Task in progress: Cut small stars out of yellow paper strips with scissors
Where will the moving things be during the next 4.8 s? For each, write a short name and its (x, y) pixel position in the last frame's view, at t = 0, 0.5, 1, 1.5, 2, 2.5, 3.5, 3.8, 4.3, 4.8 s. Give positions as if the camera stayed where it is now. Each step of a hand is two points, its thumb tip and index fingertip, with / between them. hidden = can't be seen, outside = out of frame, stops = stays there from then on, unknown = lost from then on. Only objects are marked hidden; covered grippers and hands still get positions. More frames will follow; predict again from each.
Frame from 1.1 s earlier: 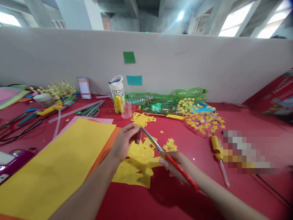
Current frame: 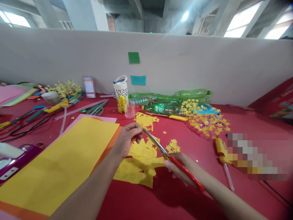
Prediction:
red-handled scissors: (170, 157) (170, 158) (170, 158) (170, 156) (170, 156) (169, 156) (169, 155) (178, 142) (200, 134) (197, 135)
yellow paper strip with star cutouts: (147, 124) (148, 124) (147, 125) (150, 140) (149, 142) (149, 142) (149, 138) (157, 145) (176, 132) (175, 135)
left hand: (141, 129)/(142, 132) (141, 130)/(140, 134) (140, 130)/(139, 134) (142, 129)/(144, 134) (143, 129)/(143, 136) (144, 130)/(146, 136) (143, 129)/(145, 136) (156, 139)/(157, 147) (162, 144)/(159, 151) (173, 149)/(170, 152)
right hand: (162, 162)/(171, 170) (162, 164)/(173, 172) (161, 165)/(173, 171) (163, 160)/(171, 170) (162, 162)/(171, 171) (163, 158)/(171, 170) (161, 160)/(170, 168) (168, 149)/(175, 160) (186, 137)/(191, 151) (183, 137)/(188, 149)

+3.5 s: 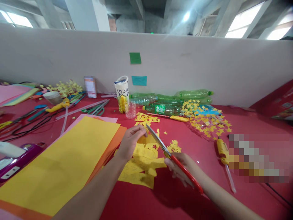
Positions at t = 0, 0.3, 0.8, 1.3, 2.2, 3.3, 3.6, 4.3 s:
red-handled scissors: (170, 155) (179, 142) (202, 134) (198, 136) (187, 138) stops
yellow paper strip with star cutouts: (150, 138) (158, 146) (177, 133) (176, 136) (163, 136) (154, 142) (144, 122) (142, 121)
left hand: (145, 129)/(146, 136) (157, 139)/(158, 147) (163, 144)/(161, 151) (174, 149)/(171, 152) (153, 138)/(155, 136) (154, 147)/(153, 145) (144, 131)/(146, 131) (150, 149)/(148, 145)
right hand: (162, 160)/(171, 168) (169, 150)/(177, 161) (187, 137)/(192, 152) (185, 138)/(190, 149) (176, 144)/(179, 150) (177, 143)/(180, 153) stops

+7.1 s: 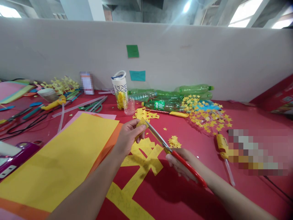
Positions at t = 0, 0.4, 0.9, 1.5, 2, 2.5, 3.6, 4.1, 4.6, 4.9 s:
red-handled scissors: (171, 152) (171, 152) (171, 151) (169, 152) (170, 152) (170, 152) (190, 138) (182, 142) (171, 150) (169, 151)
yellow paper strip with star outlines: (142, 125) (140, 126) (139, 138) (149, 140) (149, 141) (148, 141) (153, 147) (150, 134) (128, 120) (125, 119)
left hand: (145, 125)/(146, 129) (145, 126)/(145, 129) (145, 125)/(146, 131) (148, 127)/(148, 134) (149, 127)/(149, 135) (149, 127)/(150, 134) (171, 157)/(172, 168) (166, 150)/(165, 162) (146, 126)/(148, 134) (145, 124)/(147, 134)
right hand: (165, 156)/(174, 166) (165, 154)/(174, 165) (164, 155)/(172, 165) (164, 155)/(170, 167) (165, 154)/(170, 169) (163, 153)/(170, 168) (175, 142)/(180, 153) (168, 148)/(171, 155) (164, 159)/(173, 163) (163, 161)/(173, 165)

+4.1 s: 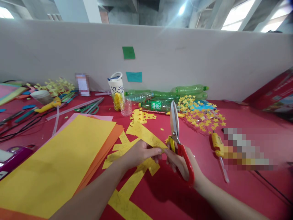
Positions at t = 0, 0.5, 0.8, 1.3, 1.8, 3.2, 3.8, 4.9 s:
red-handled scissors: (178, 142) (167, 150) stops
yellow paper strip with star outlines: (146, 135) (124, 121) (121, 121) (123, 120) (123, 119) (124, 135) (123, 125) (139, 106)
left hand: (162, 150)/(161, 162) (142, 127)/(144, 135) (141, 125)/(143, 135) (141, 125)/(143, 135) (141, 126)/(143, 134) (142, 128)/(145, 140) (140, 127)/(143, 136) (139, 124)/(141, 129)
right hand: (164, 148)/(168, 154) (161, 159)/(169, 163) (160, 161)/(169, 164) (159, 160)/(169, 165) (159, 159)/(169, 165) (161, 154)/(167, 167) (158, 154)/(167, 164) (160, 155)/(167, 167)

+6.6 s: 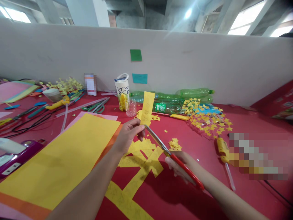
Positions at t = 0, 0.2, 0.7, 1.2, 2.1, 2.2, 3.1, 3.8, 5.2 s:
yellow paper strip with star outlines: (147, 109) (133, 111) (133, 114) (134, 114) (147, 106) (152, 106) (163, 118) (161, 123) (161, 123)
left hand: (144, 126)/(145, 130) (146, 127)/(147, 133) (148, 128)/(149, 135) (148, 128)/(149, 136) (145, 125)/(146, 129) (144, 124)/(146, 128) (144, 125)/(145, 130) stops

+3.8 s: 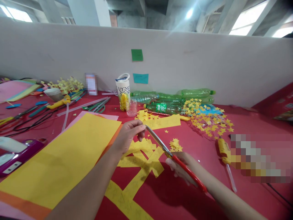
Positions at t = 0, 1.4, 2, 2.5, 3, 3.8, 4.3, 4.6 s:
yellow paper strip with star outlines: (163, 123) (162, 123) (157, 112) (156, 112) (148, 118) (151, 120) (152, 118) (155, 117)

